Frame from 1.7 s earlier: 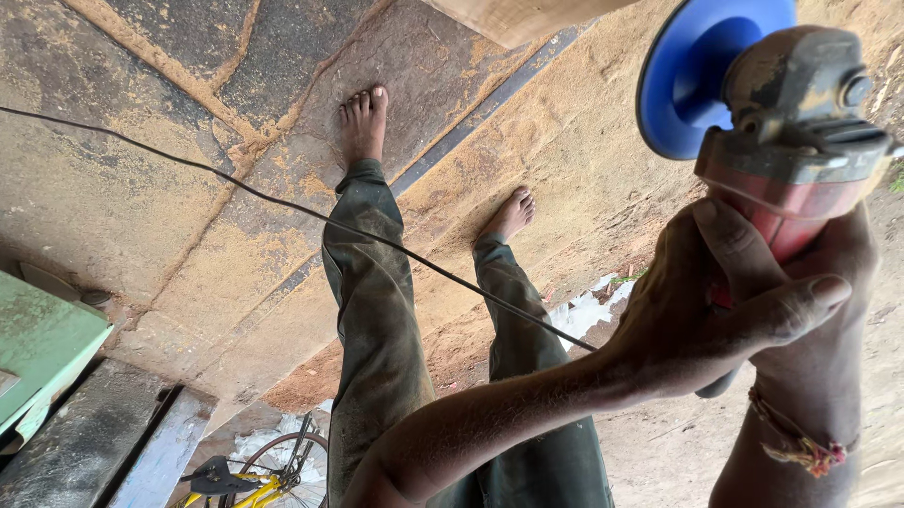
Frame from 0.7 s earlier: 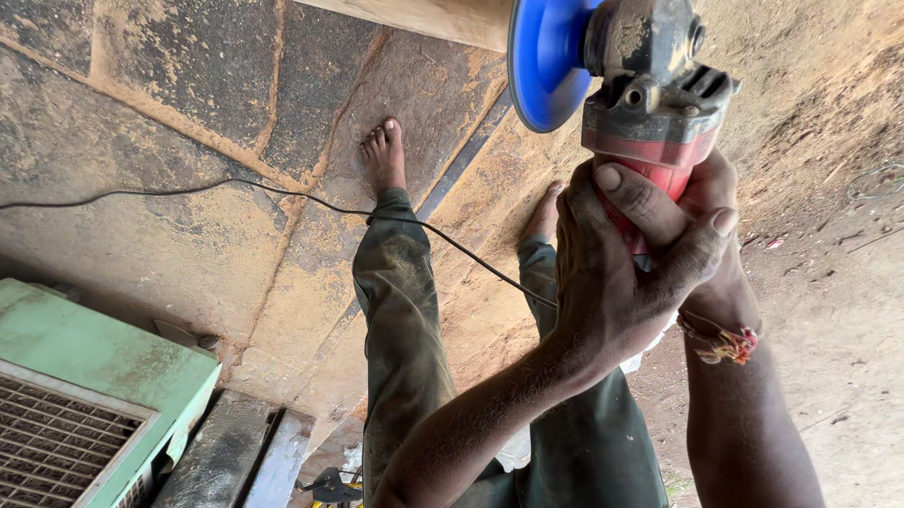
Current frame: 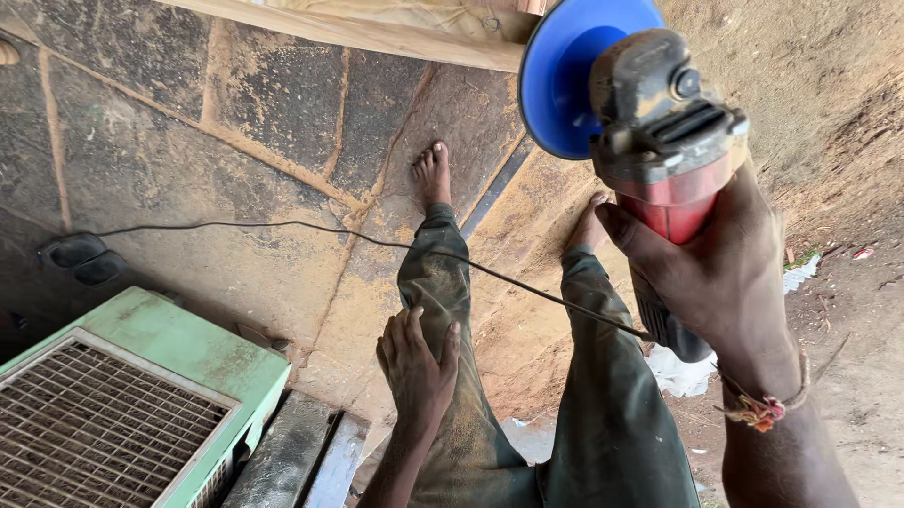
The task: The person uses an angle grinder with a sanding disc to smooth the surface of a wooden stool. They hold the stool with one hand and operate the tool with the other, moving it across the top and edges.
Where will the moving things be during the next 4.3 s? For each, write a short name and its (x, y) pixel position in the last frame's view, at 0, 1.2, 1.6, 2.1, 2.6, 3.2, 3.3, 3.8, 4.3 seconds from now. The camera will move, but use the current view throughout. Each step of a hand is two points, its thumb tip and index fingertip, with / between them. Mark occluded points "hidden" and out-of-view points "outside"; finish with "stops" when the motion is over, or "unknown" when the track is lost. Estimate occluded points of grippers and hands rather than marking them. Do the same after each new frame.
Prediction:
red angle grinder with blue sanding disc: (670, 183) (649, 188) (645, 181) (652, 184) (658, 192) (662, 192) (697, 206) (589, 171) (698, 218)
right hand: (614, 213)/(667, 156) (601, 210)/(642, 169) (602, 198)/(625, 169) (608, 204)/(624, 172) (614, 206)/(639, 170) (610, 212)/(666, 163) (638, 226)/(695, 183) (561, 213)/(613, 162) (648, 241)/(703, 191)

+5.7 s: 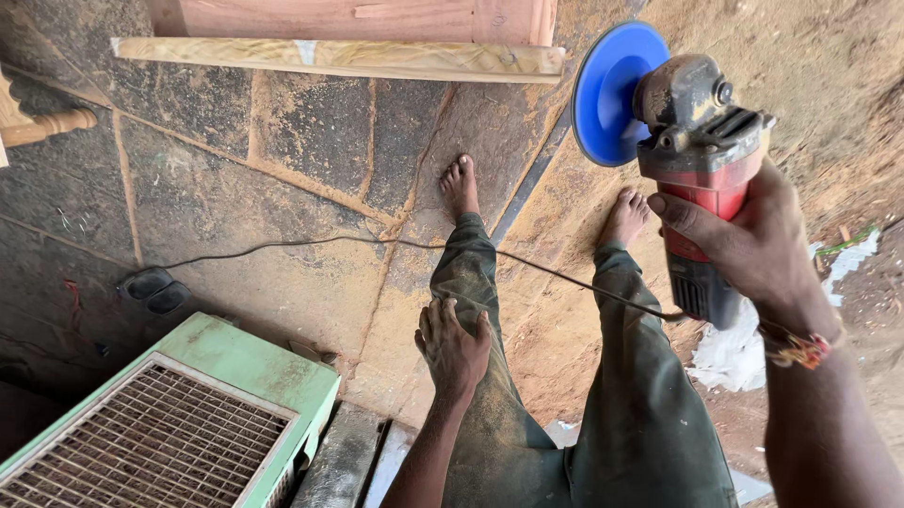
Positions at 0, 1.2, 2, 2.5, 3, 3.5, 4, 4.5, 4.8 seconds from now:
red angle grinder with blue sanding disc: (702, 181) (614, 119) (677, 163) (642, 176) (683, 173) (643, 154) (657, 186) (649, 198) (670, 215)
left hand: (483, 313)/(446, 298) (492, 306)/(453, 293) (486, 313)/(452, 300) (484, 310)/(448, 296) (483, 311)/(448, 297) (485, 313)/(450, 298) (618, 288)/(624, 262) (661, 243)/(671, 220) (679, 257)/(675, 236)
right hand: (660, 205)/(674, 170) (593, 168)/(630, 101) (648, 180)/(649, 159) (607, 207)/(651, 149) (647, 198)/(654, 170) (623, 170)/(616, 161) (610, 209)/(656, 160) (604, 223)/(660, 178) (623, 235)/(681, 198)

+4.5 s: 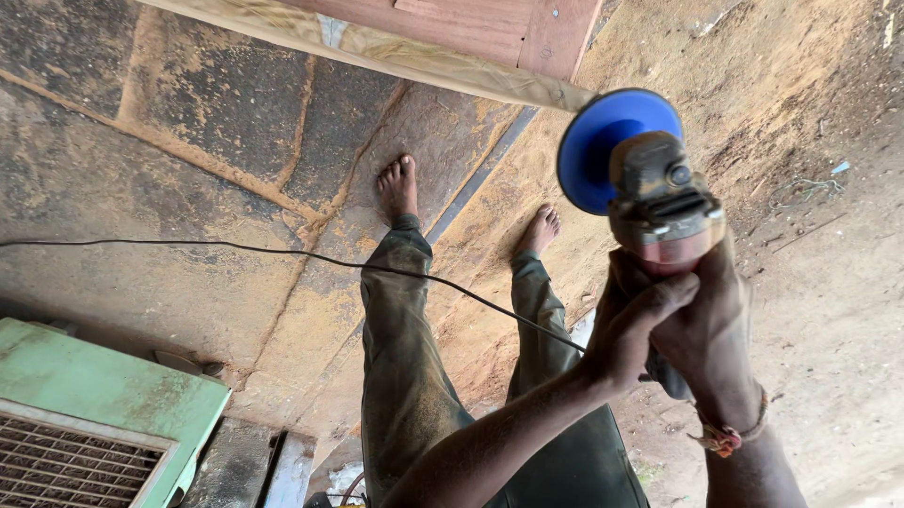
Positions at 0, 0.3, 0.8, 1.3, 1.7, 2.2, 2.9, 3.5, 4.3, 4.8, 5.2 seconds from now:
red angle grinder with blue sanding disc: (667, 240) (685, 258) (693, 260) (663, 240) (656, 236) (668, 209) (684, 218) (704, 238) (684, 238) (689, 213) (672, 177)
left hand: (678, 286)/(675, 259) (699, 304)/(679, 276) (713, 302)/(674, 267) (697, 282)/(651, 246) (694, 276)/(651, 239) (698, 255)/(630, 214) (727, 263)/(675, 227) (729, 285)/(700, 255) (708, 277)/(687, 252) (752, 253)/(667, 205) (714, 248)/(624, 201)
right hand: (625, 262)/(682, 223) (640, 274)/(695, 243) (643, 270)/(684, 246) (620, 254)/(648, 230) (622, 256)/(644, 224) (629, 227)/(637, 206) (645, 240)/(666, 208) (654, 254)/(699, 221) (640, 259)/(690, 216) (655, 232)/(661, 196) (658, 195)/(645, 174)

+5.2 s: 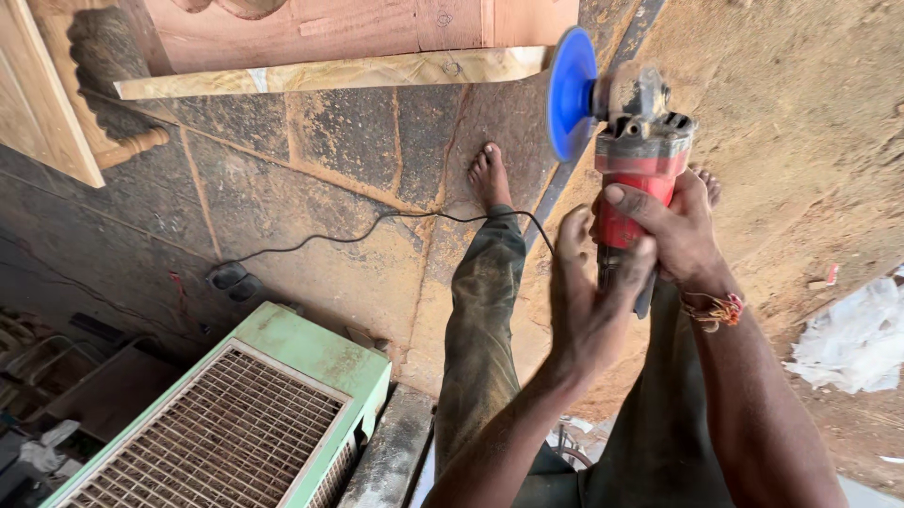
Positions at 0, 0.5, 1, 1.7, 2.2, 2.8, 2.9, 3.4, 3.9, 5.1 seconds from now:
red angle grinder with blue sanding disc: (638, 172) (658, 143) (675, 120) (698, 49) (660, 126) (763, 187) (774, 200) (808, 175) outside (733, 471)
wooden stool with reddish carved sides and turned legs: (346, 40) outside outside outside outside (371, 88) (371, 88) (371, 88) (371, 88) (365, 82)
left hand: (631, 244)/(571, 202) outside outside outside outside (426, 156)/(396, 151) (487, 219)/(467, 211) (534, 247)/(527, 248) (293, 140)/(312, 140) (252, 101)/(290, 110)
right hand: (615, 193)/(617, 172) (631, 176)/(628, 138) (653, 136)/(640, 114) (686, 48)/(670, 51) (647, 145)/(634, 127) (737, 214)/(735, 195) (746, 219)/(743, 201) (784, 192)/(781, 195) (885, 276)/(901, 258) (726, 456)/(723, 443)

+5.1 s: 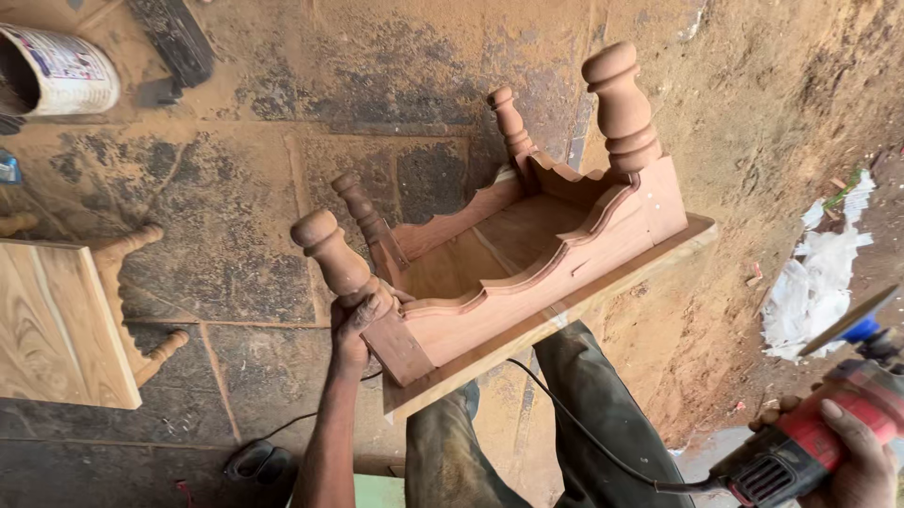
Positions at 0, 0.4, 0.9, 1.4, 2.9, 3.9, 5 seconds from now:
red angle grinder with blue sanding disc: (840, 416) (833, 452) (800, 412) (786, 359) (637, 276) (599, 176) (582, 171)
wooden stool with reddish carved sides and turned legs: (516, 261) (558, 251) (421, 230) (404, 193) (375, 167) (473, 104) (496, 74)
left hand: (376, 304)/(390, 297) (478, 334)/(476, 333) (433, 273)/(414, 278) (460, 162)/(426, 182) (356, 157)/(339, 177) (339, 69)/(295, 100) (334, 57)/(302, 91)
right hand: (832, 408)/(816, 400) (861, 413)/(827, 402) (822, 389)/(812, 377) (786, 342)/(766, 337) (630, 281)/(612, 265) (592, 191)/(577, 174) (576, 185)/(562, 173)

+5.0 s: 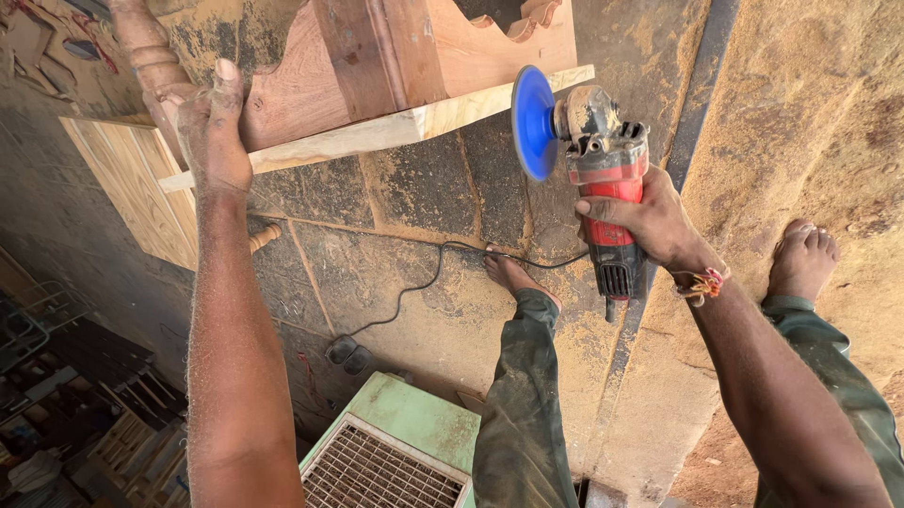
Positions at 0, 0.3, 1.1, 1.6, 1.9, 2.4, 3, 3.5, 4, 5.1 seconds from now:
red angle grinder with blue sanding disc: (607, 186) (620, 182) (648, 137) (625, 174) (610, 210) (642, 174) (662, 146) (642, 167) (654, 148) (558, 330)
wooden stool with reddish carved sides and turned legs: (367, 78) (378, 80) (367, 86) (379, 89) (381, 92) (384, 86) (388, 93) (381, 97) (382, 105) (409, 169)
left hand: (222, 65)/(243, 91) (237, 76)/(154, 36) (232, 83)/(200, 73) (251, 79)/(268, 108) (267, 86)/(285, 120) (252, 78)/(265, 106) (245, 74)/(258, 93) (254, 89)/(269, 125) (252, 96)/(268, 146) (437, 340)/(467, 332)
right hand: (583, 209)/(583, 183) (592, 205)/(593, 181) (629, 147)/(633, 140) (607, 187)/(609, 176) (590, 230)/(590, 211) (622, 194)/(622, 181) (644, 147)/(647, 151) (628, 171)/(632, 166) (636, 151)/(640, 153) (528, 337)/(559, 316)

